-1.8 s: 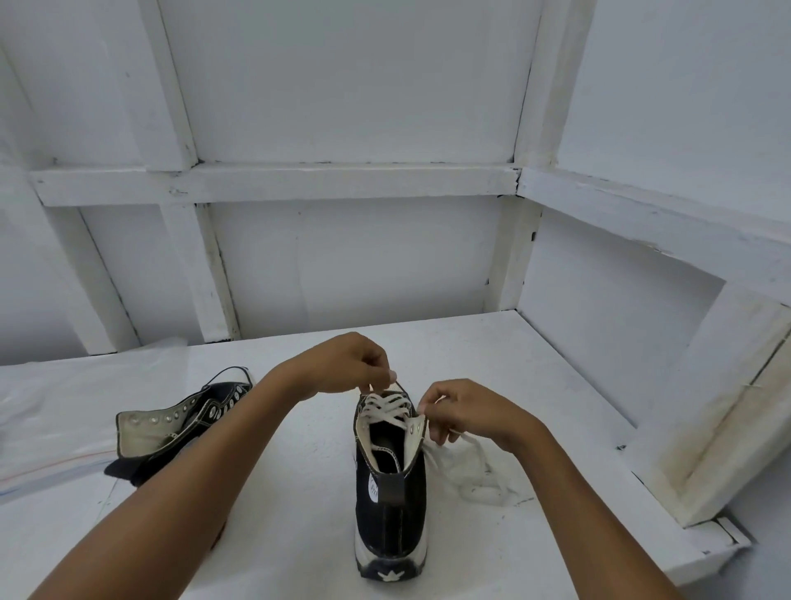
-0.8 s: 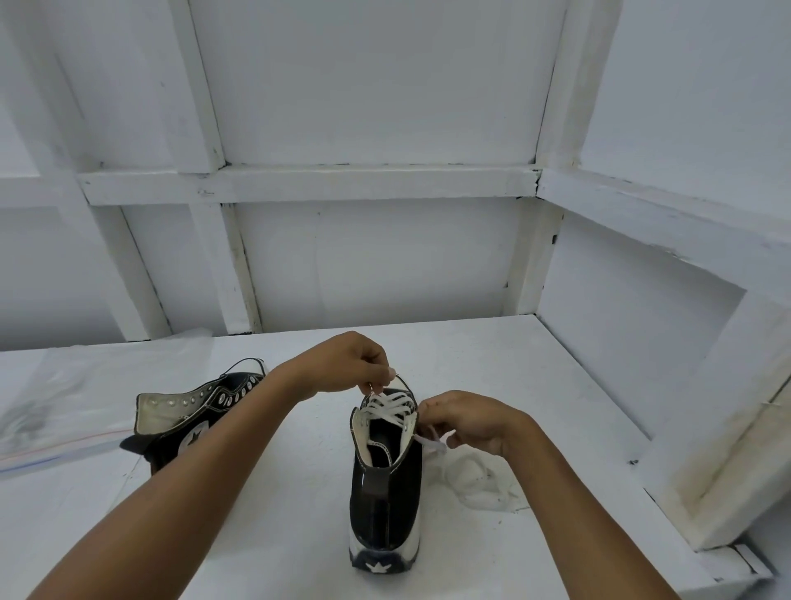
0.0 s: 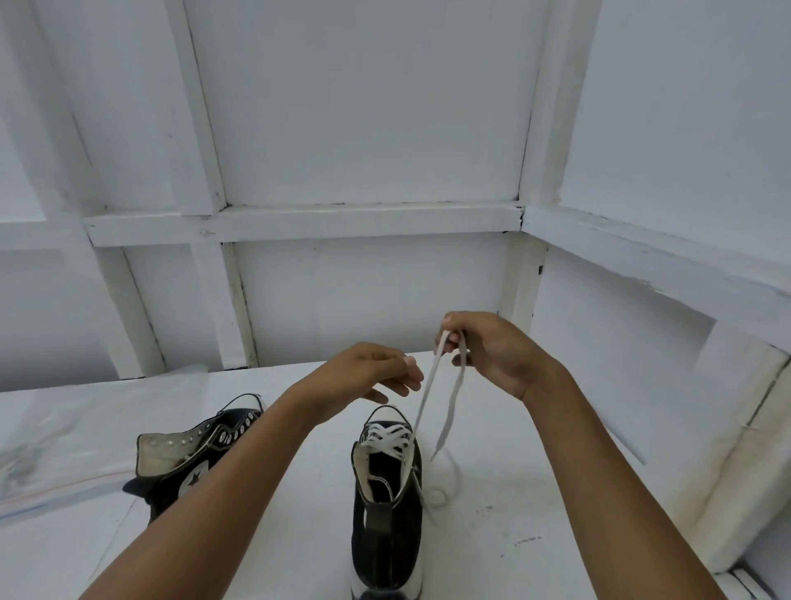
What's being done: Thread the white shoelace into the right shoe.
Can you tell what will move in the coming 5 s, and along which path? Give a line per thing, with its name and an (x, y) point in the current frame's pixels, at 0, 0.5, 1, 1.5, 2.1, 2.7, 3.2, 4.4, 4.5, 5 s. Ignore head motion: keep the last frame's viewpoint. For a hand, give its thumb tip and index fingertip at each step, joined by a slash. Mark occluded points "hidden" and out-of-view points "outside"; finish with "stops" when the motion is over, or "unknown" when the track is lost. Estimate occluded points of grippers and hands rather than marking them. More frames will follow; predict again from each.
white shoelace: (425, 390) (425, 345) (403, 413) (387, 440) (374, 443) (364, 442) (372, 438) (366, 442) (366, 440) (375, 441)
left hand: (411, 358)/(419, 379) (417, 350)/(390, 359) (379, 406)/(360, 409) (366, 440)/(355, 458) (363, 441)/(360, 459) (348, 454)/(353, 470) (329, 372)/(313, 383) (334, 426)/(333, 440) (343, 423)/(342, 431) (351, 414)/(329, 427)
right hand: (440, 323)/(457, 340) (450, 303)/(446, 326) (421, 330)/(449, 353) (398, 436)/(391, 434) (386, 451)/(375, 444) (371, 444)/(367, 438) (387, 382)/(394, 389) (401, 448)/(400, 436) (399, 447)/(402, 442) (403, 419)/(422, 438)

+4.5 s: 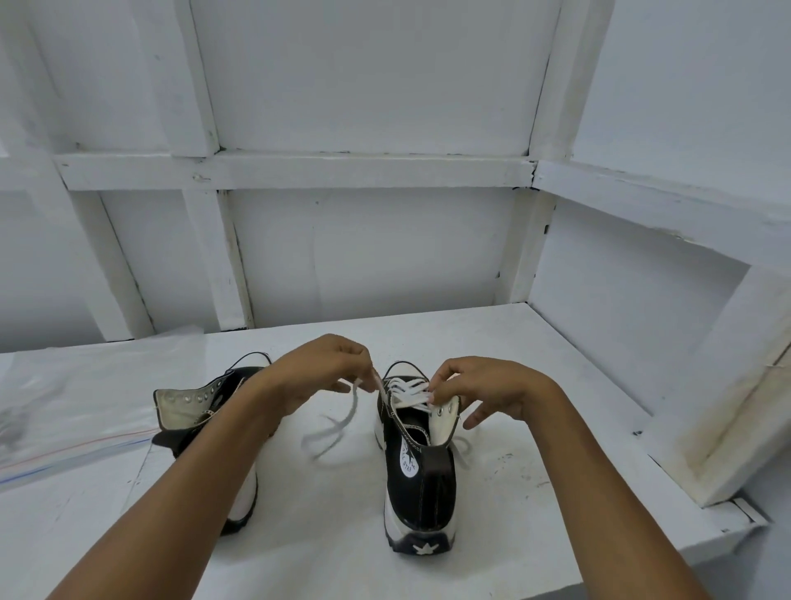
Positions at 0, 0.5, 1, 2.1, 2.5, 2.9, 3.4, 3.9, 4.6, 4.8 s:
white shoelace: (398, 392) (408, 392) (412, 386) (411, 390) (417, 398) (420, 397) (423, 400) (422, 403) (414, 394) (417, 395)
left hand: (373, 375)/(372, 383) (382, 366)/(362, 379) (387, 194)/(383, 213) (396, 278)/(394, 283) (403, 390)/(406, 390) (407, 394)/(416, 386) (409, 396)/(420, 388) (418, 400)/(427, 398) (404, 368)/(400, 373) (396, 380)/(405, 370)
right hand: (429, 399)/(429, 395) (434, 371)/(456, 388) (460, 203)/(470, 229) (462, 322)/(457, 328) (426, 386)/(449, 415) (446, 405)/(446, 418) (447, 405)/(443, 419) (450, 408)/(434, 420) (463, 362)/(472, 365) (443, 394)/(449, 410)

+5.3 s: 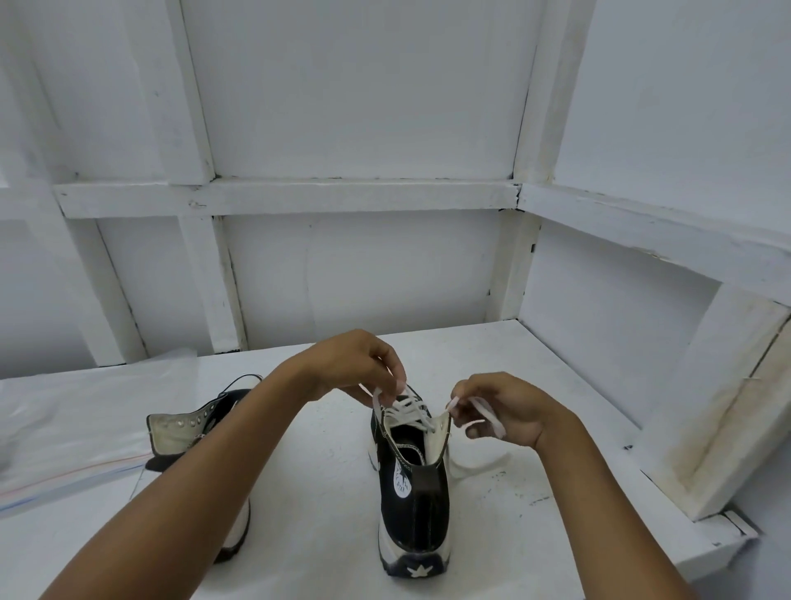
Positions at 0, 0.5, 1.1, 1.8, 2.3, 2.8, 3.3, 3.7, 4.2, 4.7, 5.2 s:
white shoelace: (412, 414) (419, 423) (421, 423) (423, 423) (415, 410) (418, 341) (399, 376) (412, 410) (390, 409) (387, 407) (400, 406)
left hand: (396, 387)/(397, 385) (403, 409)/(414, 405) (403, 413)/(405, 413) (403, 419)/(410, 414) (409, 383)/(414, 392) (430, 329)/(407, 347) (383, 387)/(371, 393) (396, 393)/(368, 408) (375, 412)/(376, 432) (369, 414)/(380, 431) (358, 351)/(352, 360)
right hand: (457, 400)/(462, 405) (444, 419)/(444, 422) (444, 432)/(445, 440) (445, 438)/(431, 448) (433, 356)/(448, 379) (440, 302)/(463, 329) (441, 295)/(455, 310) (414, 367)/(417, 368) (409, 416)/(399, 420) (398, 421)/(398, 424) (399, 367)/(404, 372)

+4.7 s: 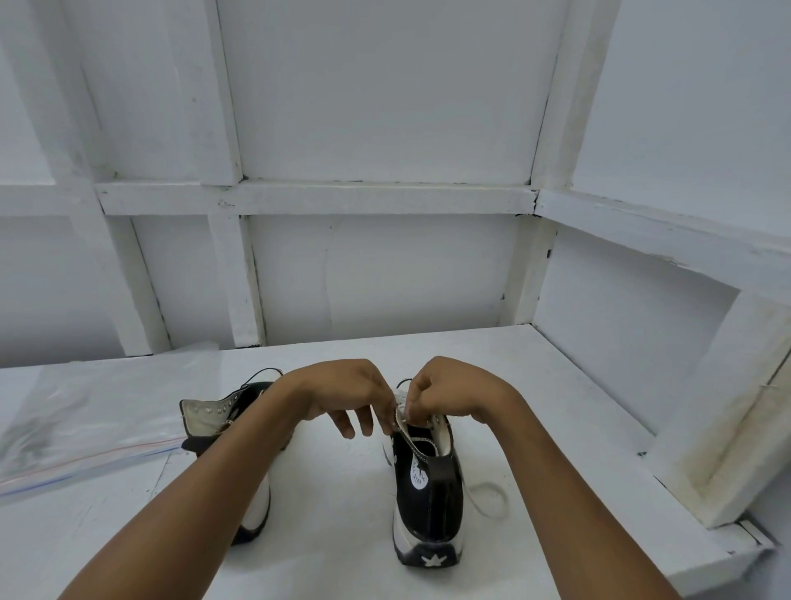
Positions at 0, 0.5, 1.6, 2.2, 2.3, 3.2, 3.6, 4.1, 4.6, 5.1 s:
white shoelace: (404, 402) (418, 401) (410, 413) (423, 409) (424, 410) (424, 402) (420, 408) (432, 413) (429, 416) (426, 409)
left hand: (387, 408)/(397, 425) (378, 347)/(372, 355) (388, 396)/(384, 398) (404, 376)/(392, 392) (405, 344)/(403, 358) (400, 219)/(408, 205) (405, 367)/(410, 365) (421, 415)/(429, 403) (435, 414)/(440, 401) (429, 382)/(426, 381)
right hand: (415, 416)/(414, 419) (416, 364)/(421, 369) (452, 412)/(438, 398) (451, 371)/(476, 389) (453, 339)/(477, 357) (477, 211)/(474, 210) (475, 360)/(472, 362) (450, 410)/(449, 427) (452, 410)/(450, 426) (476, 391)/(474, 396)

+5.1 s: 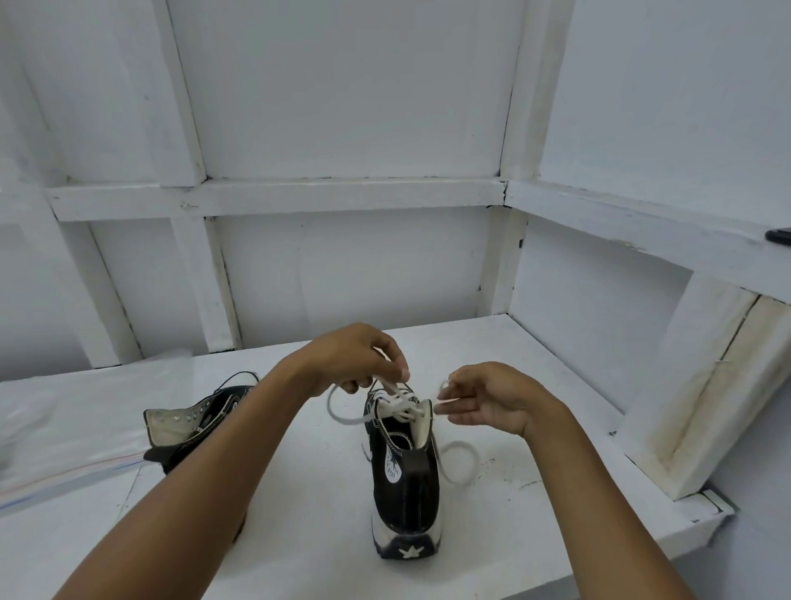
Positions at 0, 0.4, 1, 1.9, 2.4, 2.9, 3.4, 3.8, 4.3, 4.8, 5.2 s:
black high-top sneaker: (404, 475) (404, 475) (404, 475) (403, 476) (403, 476) (409, 473) (390, 470) stops
white shoelace: (399, 403) (402, 405) (408, 406) (452, 449) (452, 449) (452, 449) (433, 441) (440, 397) (430, 327) (411, 317) (446, 384)
left hand: (401, 377)/(398, 376) (403, 376)/(406, 367) (385, 409)/(412, 382) (404, 387)/(393, 388) (392, 407)/(390, 405) (395, 373)/(393, 367) (389, 380)/(382, 380) (389, 361)/(378, 371) (424, 303)/(418, 325) (410, 322)/(406, 334) (378, 383)/(362, 400)
right hand: (449, 383)/(446, 388) (435, 385)/(441, 403) (442, 380)/(452, 391) (412, 440)/(437, 421) (416, 400)/(427, 404) (426, 382)/(431, 394) (426, 418)/(419, 437) (423, 363)/(445, 379) (429, 257)/(451, 282) (451, 240)/(462, 259) (404, 341)/(395, 334)

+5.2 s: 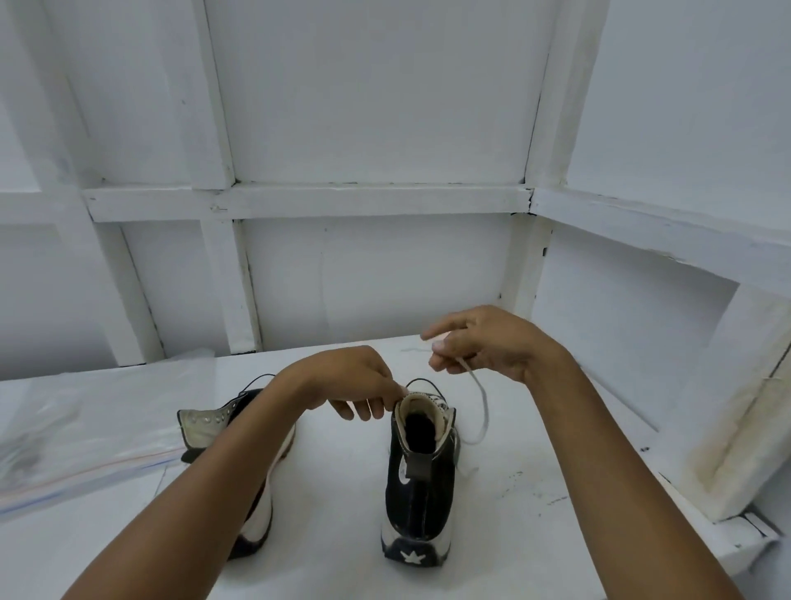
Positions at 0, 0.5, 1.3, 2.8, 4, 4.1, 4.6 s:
white shoelace: (480, 393) (458, 397) (453, 395) (387, 393) (430, 403) (428, 399) (429, 346)
left hand: (408, 390)/(392, 407) (387, 399)/(386, 418) (388, 399)/(386, 416) (380, 372)/(393, 387) (381, 297)/(374, 312) (400, 301)/(401, 313) (430, 321)/(441, 315)
right hand: (435, 349)/(425, 341) (422, 386)/(411, 386) (412, 405)/(405, 395) (450, 425)/(453, 407) (447, 319)/(462, 339) (441, 306)/(452, 322) (446, 297)/(429, 343)

